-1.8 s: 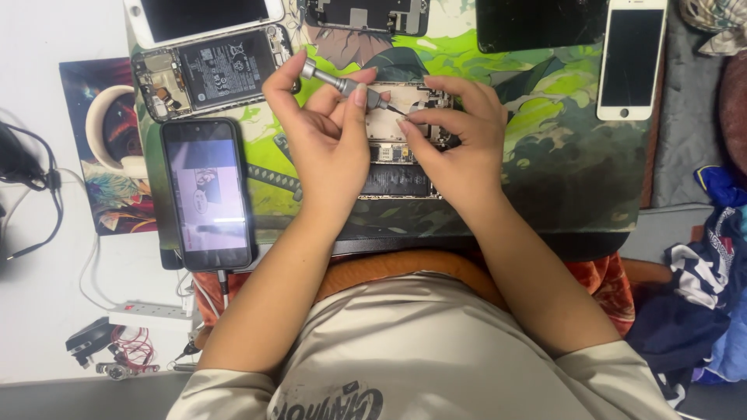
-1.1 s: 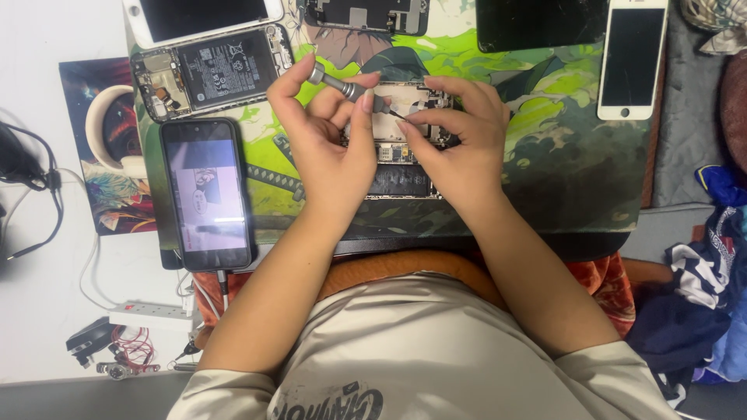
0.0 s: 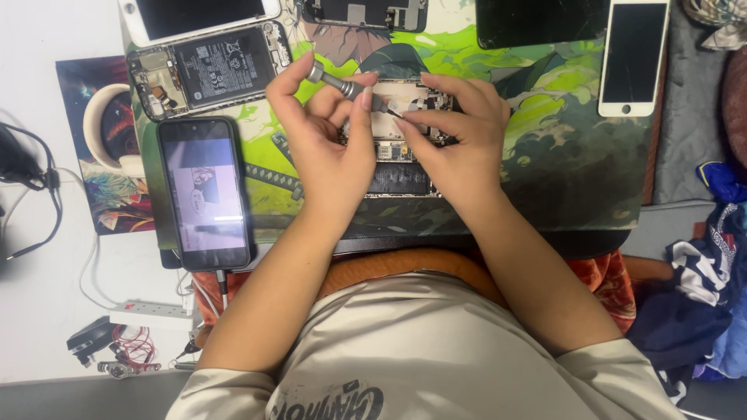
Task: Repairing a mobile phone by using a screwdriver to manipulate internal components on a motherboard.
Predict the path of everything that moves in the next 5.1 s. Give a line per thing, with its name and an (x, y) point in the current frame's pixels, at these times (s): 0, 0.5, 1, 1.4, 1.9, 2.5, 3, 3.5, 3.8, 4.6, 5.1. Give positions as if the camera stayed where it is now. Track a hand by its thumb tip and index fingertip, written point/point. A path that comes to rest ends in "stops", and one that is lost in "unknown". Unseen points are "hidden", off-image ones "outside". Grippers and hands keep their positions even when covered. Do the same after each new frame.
silver precision screwdriver: (355, 91) (357, 91) (358, 92) (359, 93) (362, 97) (429, 158) (433, 161) hidden hidden hidden (353, 116)
left hand: (363, 97)/(316, 66) (364, 98)/(317, 66) (366, 99)/(321, 64) (367, 100)/(324, 65) (370, 101)/(325, 65) (439, 177)/(421, 134) (442, 180)/(423, 138) (444, 191)/(462, 170) (446, 194)/(466, 182) (452, 175)/(469, 183) (367, 125)/(314, 91)
right hand: (399, 117)/(404, 117) (400, 118)/(405, 118) (400, 118)/(405, 118) (399, 117)/(405, 118) (427, 178)/(443, 120) (433, 194)/(447, 138) (433, 195)/(448, 136) (434, 192)/(444, 139) (442, 186)/(443, 138) (444, 186)/(445, 141) (432, 198)/(445, 136)

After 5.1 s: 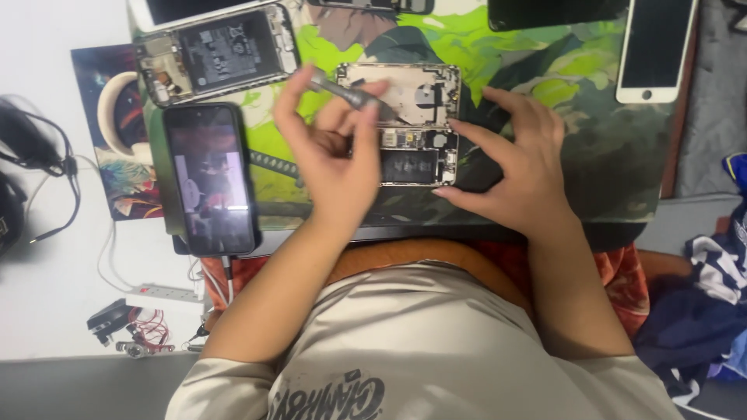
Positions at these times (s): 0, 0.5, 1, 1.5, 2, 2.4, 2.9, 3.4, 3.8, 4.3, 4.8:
silver precision screwdriver: (356, 99) (351, 61) (374, 64) (376, 64) (367, 69) (373, 72) (374, 72) (376, 74) (375, 74) (444, 112) (453, 117)
left hand: (371, 109)/(316, 73) (372, 67)/(316, 13) (391, 72)/(351, 22) (395, 75)/(354, 25) (382, 78)/(322, 29) (386, 79)/(327, 29) (389, 81)/(329, 30) (390, 81)/(334, 32) (388, 81)/(331, 32) (454, 134)/(438, 78) (462, 141)/(452, 87)
right hand: (438, 186)/(453, 122) (439, 189)/(455, 123) (439, 188)/(456, 123) (442, 186)/(460, 120) (411, 116)/(421, 103) (416, 107)/(423, 107) (418, 107)/(422, 111) (418, 108)/(422, 111) (432, 148)/(451, 100) (436, 184)/(455, 124) (437, 184)/(462, 127)

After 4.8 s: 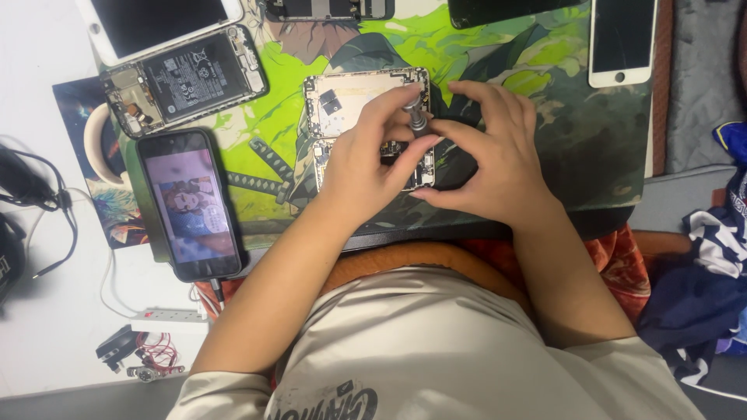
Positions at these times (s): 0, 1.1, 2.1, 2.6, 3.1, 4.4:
silver precision screwdriver: (418, 121) hidden hidden (357, 98) (346, 86) (370, 98)
left hand: (431, 144)/(413, 92) (448, 152)/(453, 129) (447, 156)/(462, 141) (377, 107)/(332, 70) (361, 93)/(307, 53) (388, 110)/(335, 58)
right hand: (414, 188)/(432, 129) (425, 176)/(445, 87) (421, 176)/(447, 84) (412, 193)/(439, 90) (413, 192)/(432, 99) (414, 134)/(414, 136)

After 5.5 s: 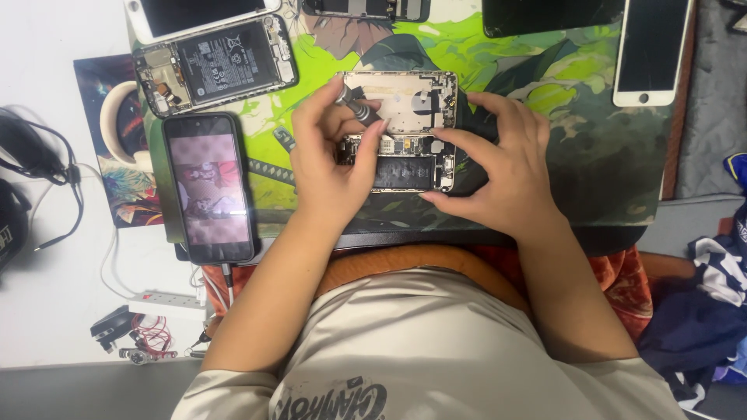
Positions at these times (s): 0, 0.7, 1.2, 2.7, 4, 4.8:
silver precision screwdriver: (366, 114) (372, 114) hidden (352, 100) hidden hidden
left hand: (379, 125)/(340, 84) (386, 126)/(351, 85) (420, 145)/(413, 122) (362, 114)/(325, 68) (409, 138)/(412, 114) (432, 134)/(439, 109)

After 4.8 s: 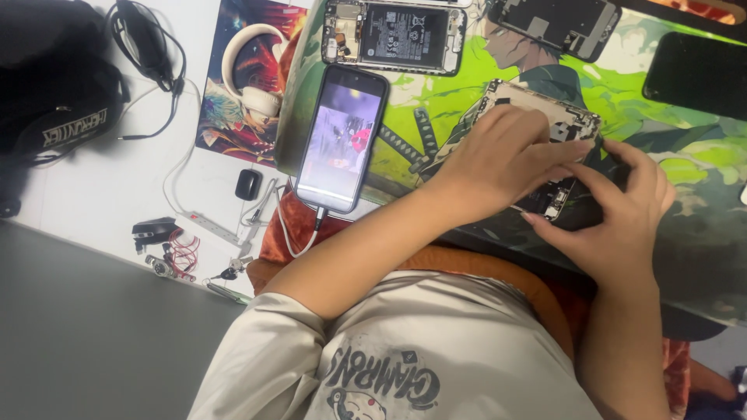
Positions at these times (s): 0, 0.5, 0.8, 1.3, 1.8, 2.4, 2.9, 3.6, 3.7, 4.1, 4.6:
silver precision screwdriver: hidden hidden hidden hidden hidden hidden (531, 120) (518, 110) (518, 110) (529, 120) (527, 118)
left hand: (563, 162)/(595, 141) (545, 154)/(578, 133) (536, 156)/(581, 136) (559, 156)/(591, 134) (542, 151)/(586, 133) (558, 157)/(580, 131) (532, 144)/(545, 88) (527, 126)/(515, 71) (528, 127)/(514, 69) (530, 137)/(528, 83) (531, 136)/(528, 82)

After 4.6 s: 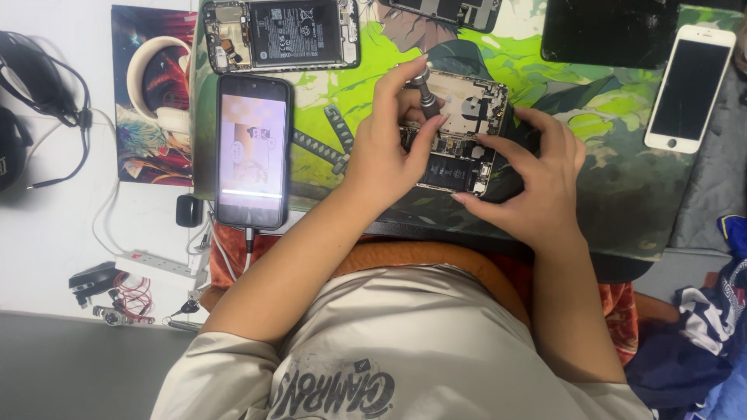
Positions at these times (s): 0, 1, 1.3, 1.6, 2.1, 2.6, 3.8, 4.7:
silver precision screwdriver: (428, 103) (428, 78) (421, 86) (422, 90) (425, 93) (423, 94) (457, 108) (453, 107)
left hand: (437, 119)/(418, 66) (442, 96)/(410, 48) (438, 103)/(396, 50) (438, 107)/(398, 55) (441, 110)/(400, 59) (437, 110)/(398, 58) (465, 131)/(453, 79) (462, 129)/(452, 77)
right hand: (457, 195)/(482, 138) (456, 194)/(483, 137) (453, 147)/(470, 118) (445, 128)/(450, 126) (449, 126)/(453, 129) (449, 129)/(455, 128) (454, 189)/(483, 136) (453, 190)/(484, 135)

